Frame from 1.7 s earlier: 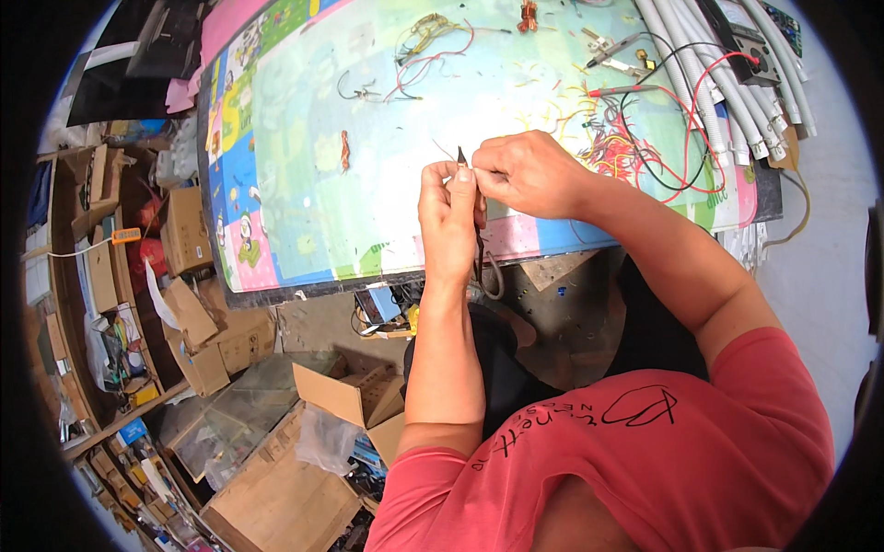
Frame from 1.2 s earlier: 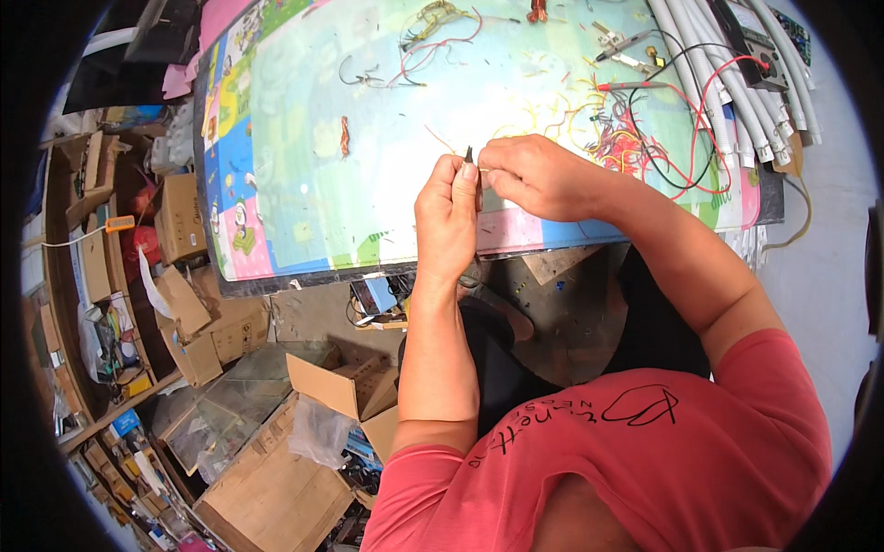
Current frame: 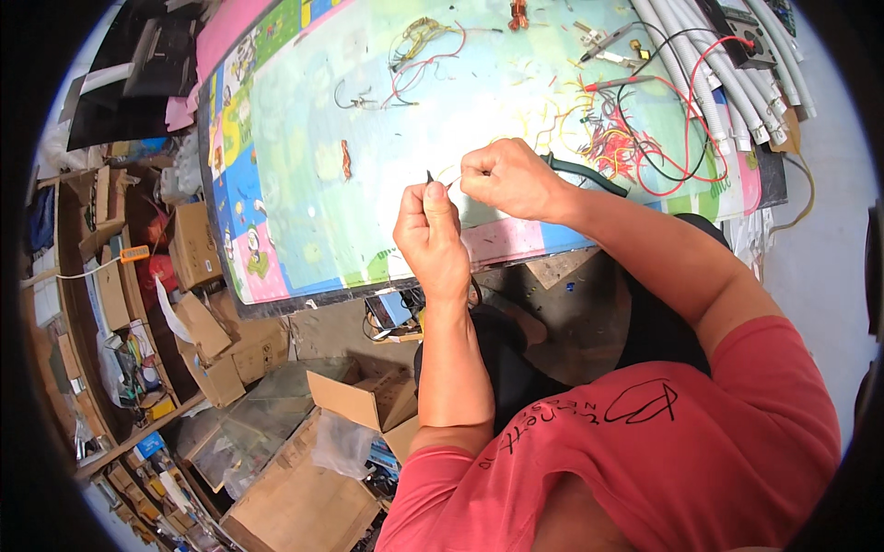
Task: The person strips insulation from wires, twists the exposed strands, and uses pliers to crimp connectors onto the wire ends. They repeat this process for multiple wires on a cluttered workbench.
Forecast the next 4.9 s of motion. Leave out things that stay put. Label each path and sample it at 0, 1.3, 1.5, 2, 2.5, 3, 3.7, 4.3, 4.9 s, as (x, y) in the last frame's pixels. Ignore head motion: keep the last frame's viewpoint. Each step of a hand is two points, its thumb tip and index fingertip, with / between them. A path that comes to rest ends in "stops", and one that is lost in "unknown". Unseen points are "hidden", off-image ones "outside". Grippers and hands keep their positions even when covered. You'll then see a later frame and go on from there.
large dark metal scissors: (449, 228) (453, 223) (457, 220) (460, 240) (444, 219) (487, 232) (454, 224) (463, 218) (451, 227)
thin yellow-orange wire: (453, 182) (444, 159) (460, 149) (494, 159) (456, 136) (496, 161) (467, 173) (454, 172) (437, 176)
left hand: (430, 183)/(445, 205) (418, 166)/(438, 190) (419, 164)/(439, 189) (413, 171)/(431, 193) (424, 170)/(420, 176) (497, 192)/(508, 197) (433, 170)/(458, 189) (439, 168)/(464, 193) (423, 169)/(447, 186)
right hand: (467, 181)/(481, 189) (453, 142)/(463, 162) (471, 120)/(475, 137) (492, 104)/(492, 120) (486, 107)/(494, 131) (483, 130)/(498, 147) (460, 128)/(458, 153) (439, 152)/(447, 172) (418, 152)/(429, 167)

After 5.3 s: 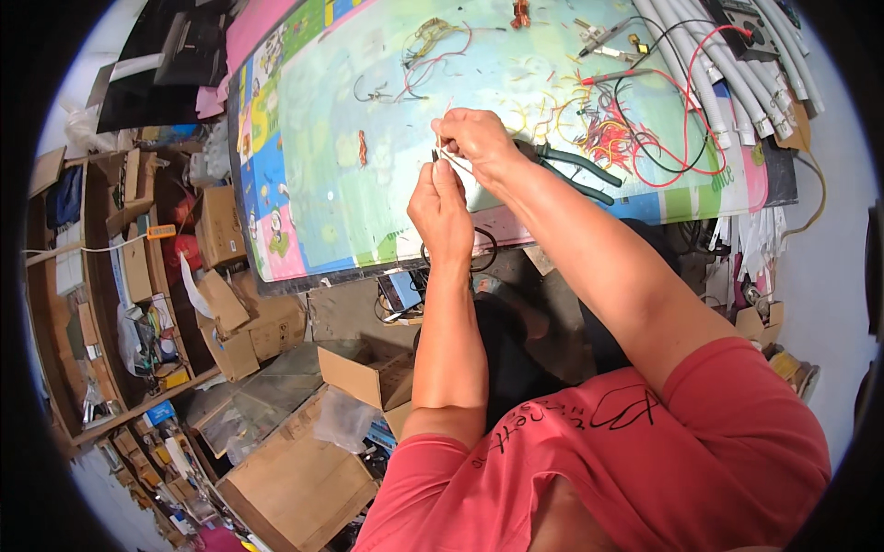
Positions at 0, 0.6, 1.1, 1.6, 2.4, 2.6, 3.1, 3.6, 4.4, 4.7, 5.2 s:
large dark metal scissors: (457, 211) (466, 231) (479, 225) (498, 266) (415, 294) (443, 282) (450, 237) (457, 204) (532, 49) (551, 44) (568, 32)
thin yellow-orange wire: (449, 156) (458, 154) (494, 147) (516, 143) hidden hidden hidden hidden hidden hidden hidden
left hand: (437, 161)/(455, 188) (451, 179)/(466, 208) (485, 203)/(484, 225) (503, 259)/(495, 275) (389, 251)/(415, 271) (423, 229)/(445, 253) (378, 193)/(400, 187) (382, 185)/(401, 178) (351, 235)/(366, 238) (373, 270)/(389, 268) (536, 190)/(528, 197)
right hand: (431, 124)/(438, 134) (445, 103)/(450, 109) (483, 85)/(484, 90) (508, 76)/(511, 76) (589, 27)/(599, 14) (494, 87)/(488, 70) (488, 258)/(476, 229) (512, 221)/(481, 195) (566, 82)/(559, 47) (582, 74)/(574, 43) (590, 56)/(588, 30)

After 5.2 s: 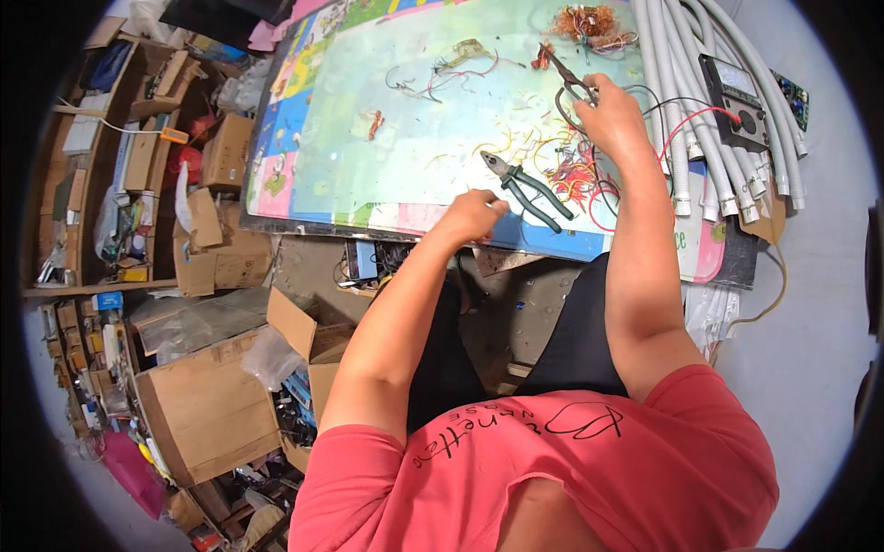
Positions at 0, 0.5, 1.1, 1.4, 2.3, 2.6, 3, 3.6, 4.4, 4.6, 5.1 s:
large dark metal scissors: (570, 80) (571, 103) (511, 113) (528, 119) (537, 62) (564, 65) (538, 56) (554, 60) (469, 103) (460, 110) (438, 143)
green-handled pliers: (519, 185) (521, 184) (547, 181) (551, 161) stops
thin red wire: (464, 73) (464, 73) (464, 73) (464, 73) (424, 40) (409, 52) (449, 64) (508, 113) (424, 137) (399, 142) (402, 136)
left hand: (502, 201)/(495, 207) (518, 165)/(500, 175) (549, 154)/(543, 166) (485, 129)/(485, 133) (419, 43)/(419, 53) (401, 57)/(405, 72) (443, 66)/(447, 84) (485, 115)/(498, 124) (410, 115)/(422, 119) (391, 120)/(401, 125) (401, 127)/(407, 133)
right hand: (580, 104)/(589, 83) (584, 124)/(593, 105) (530, 132)/(535, 112) (542, 134)/(549, 123) (542, 100)/(561, 100) (538, 73)/(542, 92) (519, 75)/(517, 81) (518, 83)/(517, 78) (463, 143)/(479, 142) (446, 150)/(482, 136) (431, 181)/(471, 157)

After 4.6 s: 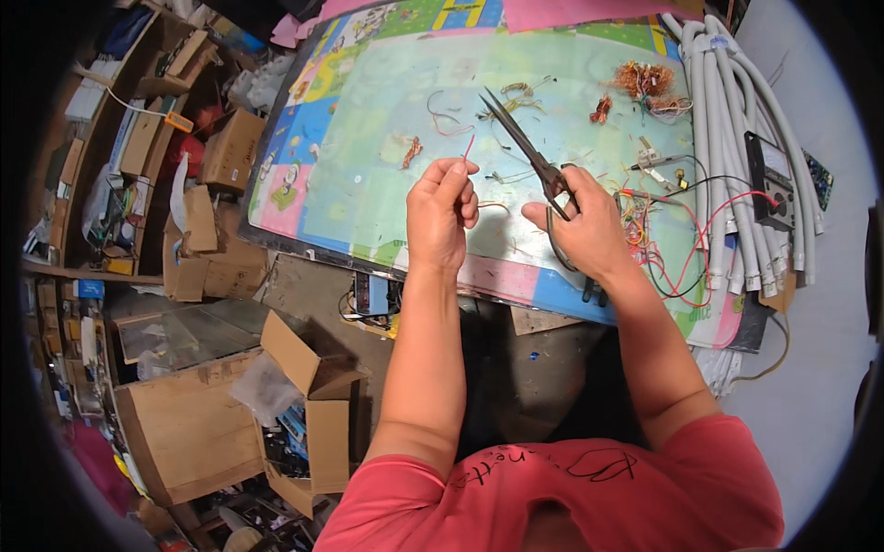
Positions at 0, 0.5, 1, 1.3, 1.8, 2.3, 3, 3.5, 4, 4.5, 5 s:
large dark metal scissors: (540, 164) (504, 194) (503, 200) (495, 206) (495, 217) (496, 215) (542, 159) (512, 206) (514, 197) (509, 204) (500, 208)
thin red wire: (470, 190) (472, 182) (479, 176) (471, 191) (462, 227) (472, 262) (457, 210) (450, 198) (474, 180) (487, 172) (479, 179)
left hand: (462, 162)/(470, 168) (470, 170)/(474, 179) (473, 174)/(475, 182) (469, 172)/(471, 188) (454, 179)/(454, 194) (432, 187)/(441, 201) (408, 162)/(426, 165) (441, 165)/(454, 168) (466, 170)/(475, 184) (476, 178)/(482, 183) (473, 178)/(480, 189)
right hand: (522, 209)/(557, 197) (496, 239)/(533, 214) (520, 232)/(536, 222) (514, 239)/(525, 232) (503, 256)/(510, 272) (518, 259)/(507, 282) (537, 209)/(528, 206) (521, 235)/(539, 226) (516, 228)/(538, 226) (519, 233)/(536, 220) (520, 236)/(530, 225)

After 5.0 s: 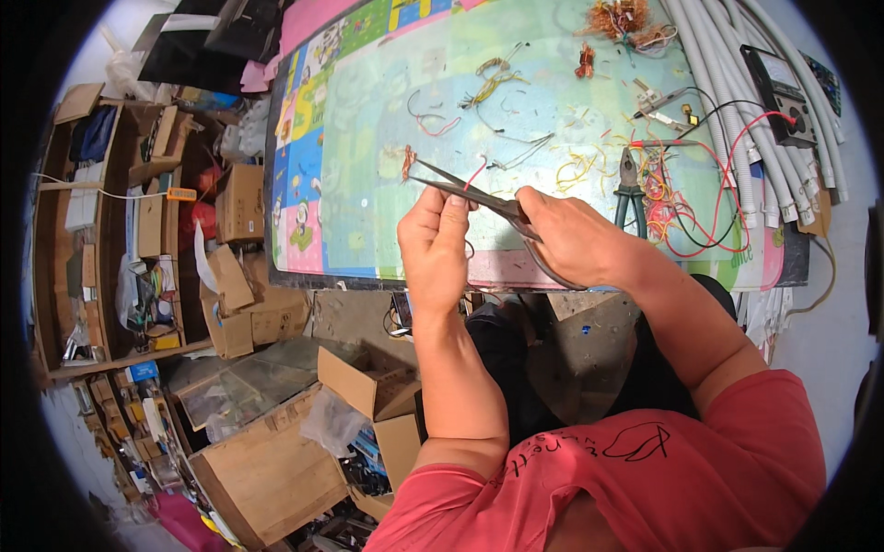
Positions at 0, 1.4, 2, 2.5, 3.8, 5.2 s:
large dark metal scissors: (501, 207) (501, 208) (504, 192) (583, 130) (515, 202) (506, 201)
thin red wire: (466, 190) (462, 205) (467, 204) (458, 219) (448, 212) (448, 190)
left hand: (460, 191)/(472, 198) (480, 190)/(452, 241) (474, 177)/(450, 234) (447, 178)/(427, 236) (436, 186)/(457, 194) (466, 178)/(447, 229)
right hand: (530, 232)/(538, 216) (522, 246)/(533, 248) (519, 228)/(531, 216) (568, 160)/(574, 159) (529, 229)/(544, 215) (520, 237)/(542, 229)

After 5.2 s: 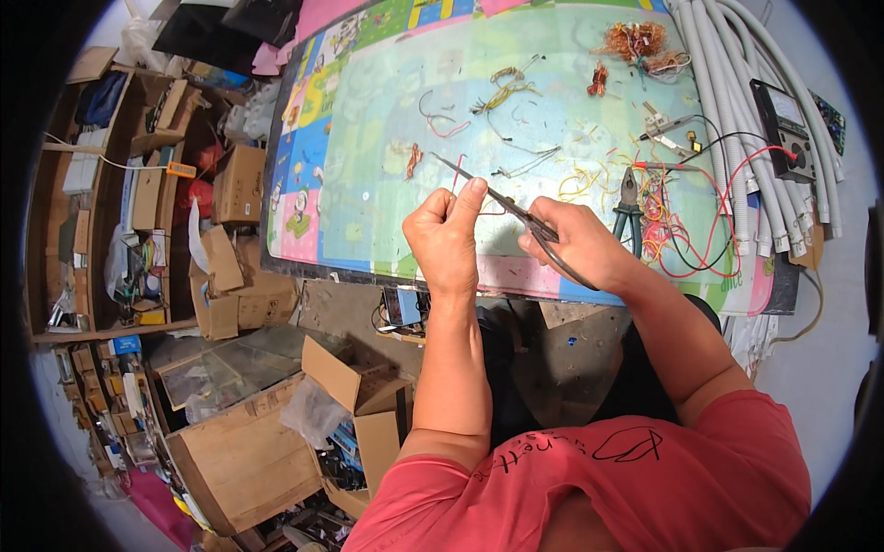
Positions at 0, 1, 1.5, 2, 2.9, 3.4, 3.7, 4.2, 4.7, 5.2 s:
large dark metal scissors: (511, 207) (622, 136) (509, 217) (506, 211) (554, 154) (540, 155) (613, 108) (507, 213) stops
thin red wire: (457, 190) (501, 210) (471, 215) (486, 214) (489, 199) (542, 222) (519, 222) (429, 190) (454, 176) (469, 184)
left hand: (476, 181)/(452, 228) (474, 186)/(446, 233) (439, 193)/(453, 212) (468, 190)/(451, 232) (477, 202)/(446, 170) (534, 223)/(530, 212) (517, 210)/(518, 215) (439, 193)/(448, 196) (457, 195)/(459, 203) (468, 206)/(472, 213)
right hand: (522, 243)/(542, 238) (597, 144)/(601, 167) (521, 252)/(539, 243) (519, 246)/(544, 248) (538, 193)/(553, 193) (535, 194)/(552, 186) (583, 143)/(598, 144) (509, 247)/(542, 220) (505, 243)/(544, 232) (523, 244)/(544, 223)

